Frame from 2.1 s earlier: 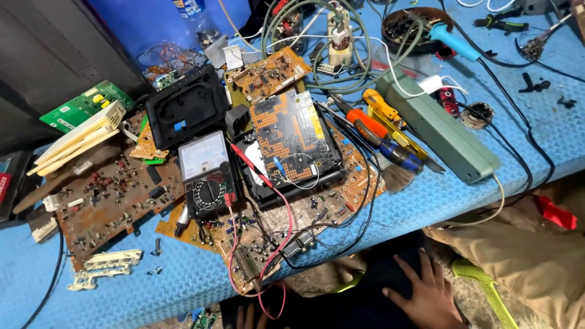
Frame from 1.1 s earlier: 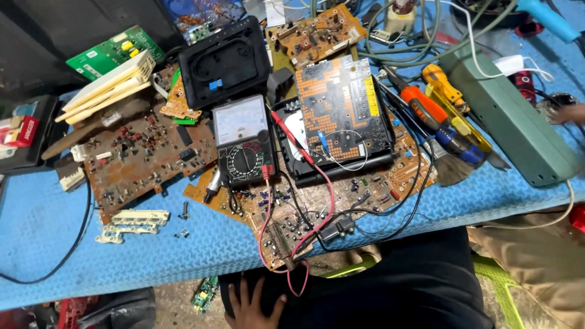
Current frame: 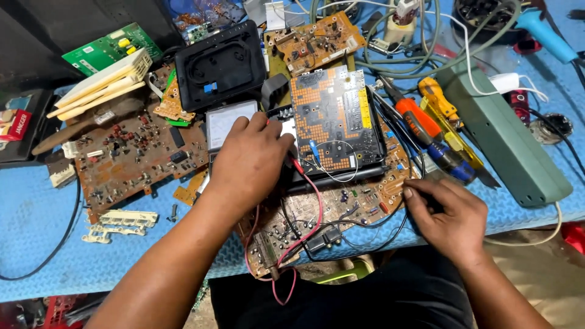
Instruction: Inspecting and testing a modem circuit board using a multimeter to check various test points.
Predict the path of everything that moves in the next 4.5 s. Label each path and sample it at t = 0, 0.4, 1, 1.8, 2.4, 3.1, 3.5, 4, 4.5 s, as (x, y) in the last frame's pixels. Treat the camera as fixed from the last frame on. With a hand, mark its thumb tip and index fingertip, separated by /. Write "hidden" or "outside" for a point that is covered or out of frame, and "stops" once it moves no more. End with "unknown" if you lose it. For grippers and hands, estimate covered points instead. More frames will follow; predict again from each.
red multimeter probe: (294, 162) (292, 159) (176, 211) (183, 210) (180, 208) (177, 214) (181, 222) (173, 218) (168, 217)
black multimeter probe: (394, 118) (394, 118) (394, 118) (394, 118) (391, 111) (501, 132) (456, 190) (439, 197) (435, 199)
left hand: (273, 151)/(278, 151) (275, 150)/(277, 146) (179, 211)/(173, 203) (189, 211)/(178, 199) (187, 210)/(177, 197) (185, 210)/(176, 202) (185, 213)/(183, 208) (175, 211)/(170, 198) (170, 211)/(164, 200)
right hand: (407, 191)/(408, 184) (408, 190)/(409, 183) (408, 186)/(411, 179) (423, 134)/(430, 121) (387, 123)/(400, 117) (512, 145)/(517, 129) (438, 187)/(442, 174) (416, 190)/(422, 175) (411, 192)/(415, 176)

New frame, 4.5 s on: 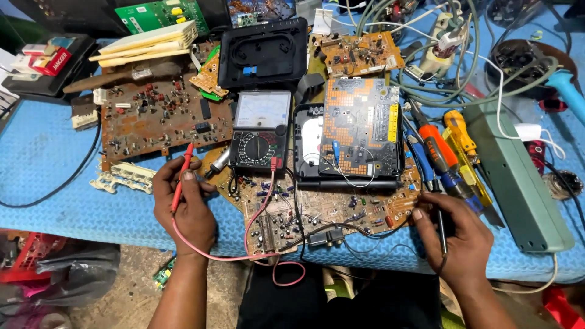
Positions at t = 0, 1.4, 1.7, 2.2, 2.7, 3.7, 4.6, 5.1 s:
red multimeter probe: (182, 178) (255, 64) (312, 137) (319, 168) (345, 163) (338, 175) (340, 122) (336, 124)
black multimeter probe: (440, 222) (462, 187) (455, 188) (448, 193) (438, 184) (439, 183) (458, 149) (443, 145)
left hand: (186, 174)/(181, 162) (268, 61)/(281, 60) (333, 140)/(340, 131) (327, 167)/(335, 157) (334, 178)/(349, 167) (345, 179)/(352, 171) (347, 183)/(360, 120) (343, 177)/(353, 125)
right hand: (417, 212)/(425, 197) (451, 180)/(463, 168) (443, 174)/(455, 159) (436, 179)/(444, 174) (430, 178)/(432, 164) (428, 180)/(435, 170) (449, 143)/(425, 145) (438, 141)/(418, 144)

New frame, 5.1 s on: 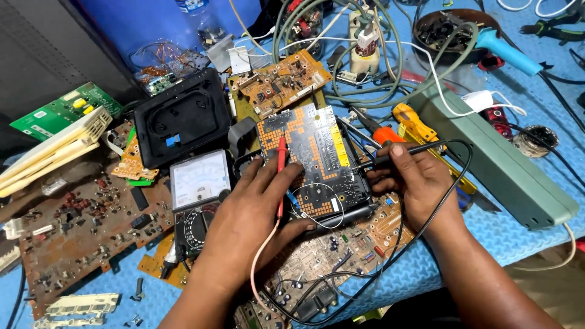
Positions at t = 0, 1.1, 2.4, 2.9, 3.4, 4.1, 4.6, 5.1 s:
red multimeter probe: (281, 172) (280, 172) (279, 175) (278, 174) (279, 172) (271, 177) (348, 286) (426, 224)
black multimeter probe: (402, 154) (403, 153) (394, 149) (402, 155) (396, 154) (402, 160) (398, 165) (398, 165)
left hand: (311, 227)/(299, 167) (314, 220)/(296, 170) (312, 222)/(295, 175) (311, 223)/(293, 177) (312, 222)/(293, 175) (311, 234)/(286, 166) (364, 322)/(370, 284) (340, 269)/(344, 222)
right hand: (396, 147)/(379, 155) (386, 153)/(382, 152) (403, 148)/(401, 143) (429, 165)/(433, 131) (422, 156)/(423, 137) (435, 155)/(442, 125) (356, 256)/(339, 218) (410, 212)/(405, 183)

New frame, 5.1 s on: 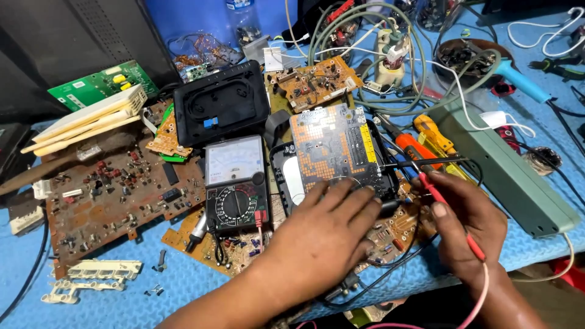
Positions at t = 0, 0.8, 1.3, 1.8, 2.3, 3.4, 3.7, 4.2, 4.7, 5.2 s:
red multimeter probe: (451, 215) (425, 210) (416, 206) (417, 214) (415, 210) (414, 209) (412, 206) (416, 215) stops
left hand: (371, 248)/(378, 206) (392, 277)/(385, 211) (384, 240)/(378, 195) (394, 250)/(391, 209) (396, 263)/(388, 211) (383, 238)/(378, 198) (383, 236)/(378, 197) (381, 257)/(387, 216) (382, 273)/(383, 216) (377, 241)/(375, 202)
right hand: (437, 203)/(433, 178) (408, 206)/(413, 185) (400, 203)/(407, 188) (395, 205)/(402, 193) (392, 203)/(399, 191) (395, 204)/(398, 188) (394, 206)/(396, 188) (393, 204)/(399, 197) stops

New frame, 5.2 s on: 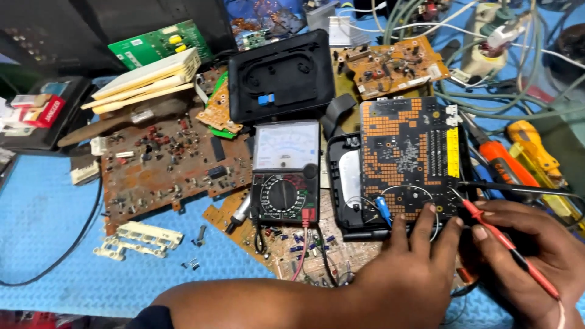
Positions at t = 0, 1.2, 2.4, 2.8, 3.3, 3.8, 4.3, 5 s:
red multimeter probe: (510, 249) (511, 247) (507, 261) (510, 259) (507, 255) (501, 252) (500, 252) (496, 252)
left hand: (448, 267)/(454, 220) (448, 286)/(465, 238) (448, 288)/(464, 240) (443, 297)/(462, 244) (448, 286)/(461, 240) (444, 272)/(456, 228) (445, 290)/(455, 248) (443, 283)/(454, 240)
right hand: (476, 229)/(486, 216) (479, 227)/(488, 220) (475, 240)/(483, 233) (477, 237)/(485, 232) (475, 235)/(485, 230) (470, 230)/(481, 230) (469, 233)/(479, 230) (467, 235)/(475, 229)

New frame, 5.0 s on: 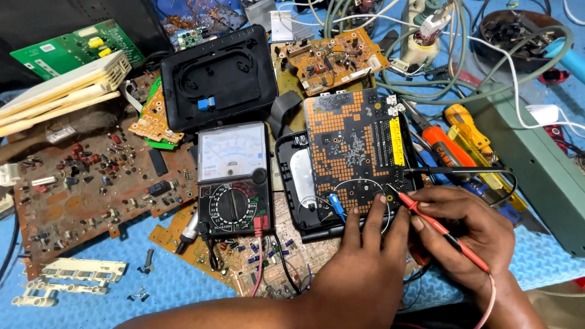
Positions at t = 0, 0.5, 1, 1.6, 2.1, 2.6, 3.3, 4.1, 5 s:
red multimeter probe: (443, 231) (441, 230) (442, 231) (438, 229) (445, 232) (444, 232) (438, 229) (439, 227) (494, 213)
left hand: (402, 268)/(407, 225) (404, 270)/(409, 220) (404, 270)/(409, 221) (405, 269)/(408, 219) (398, 266)/(408, 218) (400, 269)/(409, 219) (402, 270)/(408, 220) (406, 269)/(409, 219) (400, 299)/(410, 223)
right hand: (416, 219)/(423, 212) (413, 217)/(420, 213) (414, 219)/(419, 211) (409, 218)/(412, 210) (416, 216)/(422, 213) (414, 216)/(421, 214) (409, 220)/(414, 210) (410, 217)/(414, 209) (460, 192)/(469, 187)

